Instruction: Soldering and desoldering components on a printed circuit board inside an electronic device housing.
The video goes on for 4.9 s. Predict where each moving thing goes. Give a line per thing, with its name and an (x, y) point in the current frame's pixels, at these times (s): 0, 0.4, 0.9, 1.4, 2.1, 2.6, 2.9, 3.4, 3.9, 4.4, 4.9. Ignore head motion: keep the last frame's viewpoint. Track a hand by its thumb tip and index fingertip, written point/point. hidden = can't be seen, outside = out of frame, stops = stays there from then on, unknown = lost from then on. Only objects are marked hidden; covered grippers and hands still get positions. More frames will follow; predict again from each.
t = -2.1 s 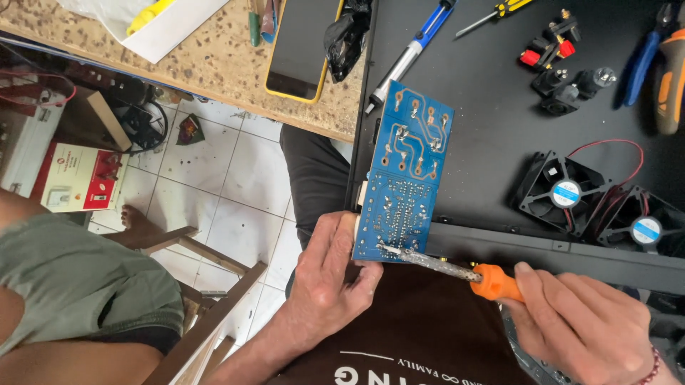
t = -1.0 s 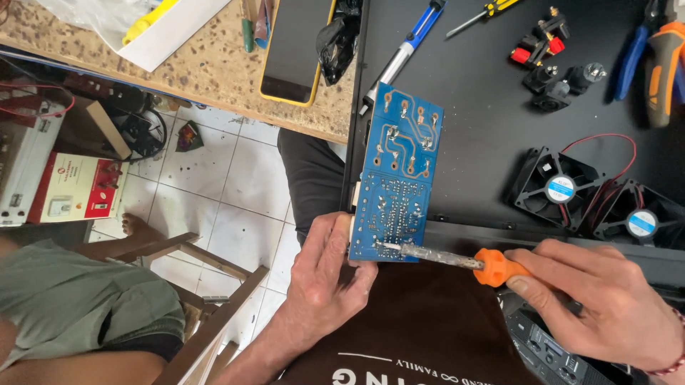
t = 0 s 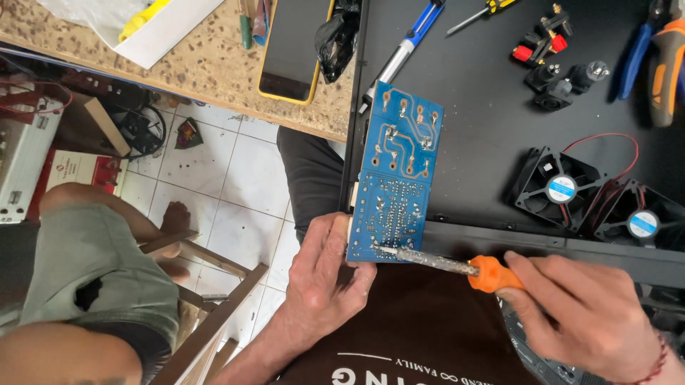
blue printed circuit board: (394, 173) (396, 175) (393, 176) (394, 175) (397, 173) (390, 182) (424, 161) (477, 136) (466, 130) stops
orange-handled soldering iron: (476, 272) (480, 268) (477, 272) (476, 272) (479, 264) (625, 219) outside outside outside outside (675, 236)
blue and silver desoldering pump: (404, 51) (404, 51) (404, 51) (404, 51) (404, 51) (404, 51) (404, 51) (404, 51) (404, 51) outside (373, 13)
left hand: (354, 246)/(348, 217) (356, 247)/(352, 220) (357, 246)/(358, 220) (359, 247)/(355, 219) (353, 244)/(358, 222) (374, 244)/(370, 216) (389, 215)/(384, 159) (433, 180)/(421, 178) (389, 60)/(405, 39) outside outside
right hand: (506, 289)/(512, 263) (513, 285)/(513, 271) (508, 290)/(513, 268) (504, 290)/(509, 266) (509, 283)/(513, 249) (638, 243)/(634, 216) outside outside outside outside (671, 258)/(684, 245)

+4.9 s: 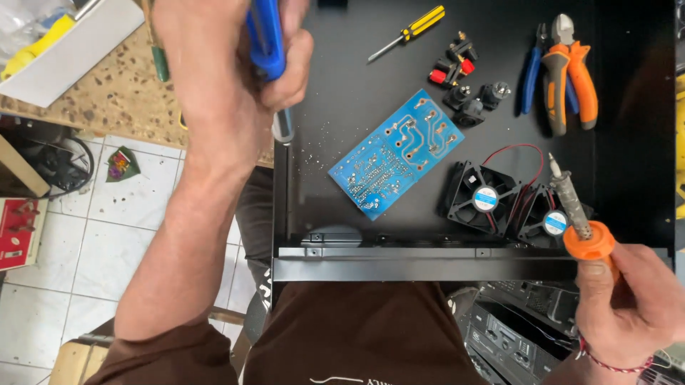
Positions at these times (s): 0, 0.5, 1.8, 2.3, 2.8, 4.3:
orange-handled soldering iron: (584, 234) (563, 226) (439, 202) (433, 197) stops
blue and silver desoldering pump: (271, 59) (186, 106) (340, 74) (352, 75) (294, 105) (263, 161)
left hand: outside/(252, 24) (175, 97)/outside (355, 85)/(351, 47) (370, 100)/(367, 44) (317, 128)/(306, 104) (295, 166)/(269, 160)
right hand: (583, 255)/(593, 240) (565, 242)/(576, 238) (462, 208)/(467, 195) (452, 201)/(460, 193) (452, 202)/(464, 198) (457, 207)/(467, 191)

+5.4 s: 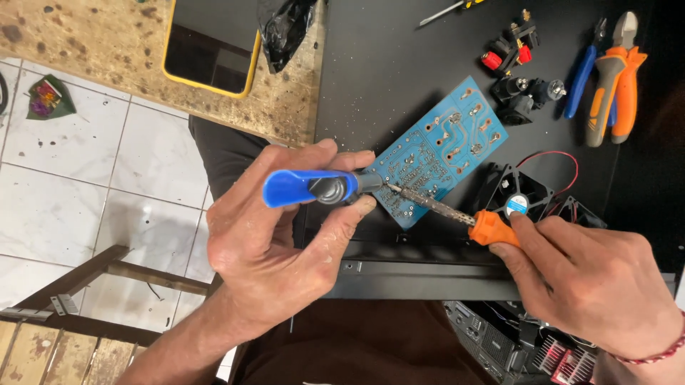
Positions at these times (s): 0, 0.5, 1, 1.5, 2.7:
orange-handled soldering iron: (477, 225) (477, 228) (475, 229) (470, 234) (524, 218)
blue and silver desoldering pump: (326, 187) (327, 189) (328, 192) (329, 202) (179, 199)
left hand: (367, 191)/(332, 166) (368, 191)/(334, 163) (369, 195)/(336, 167) (368, 201)/(336, 178) (261, 218)/(208, 186)
right hand: (497, 247)/(517, 224) (500, 247)/(514, 224) (499, 249)/(514, 235) (501, 258)/(504, 235) (568, 265)/(548, 249)

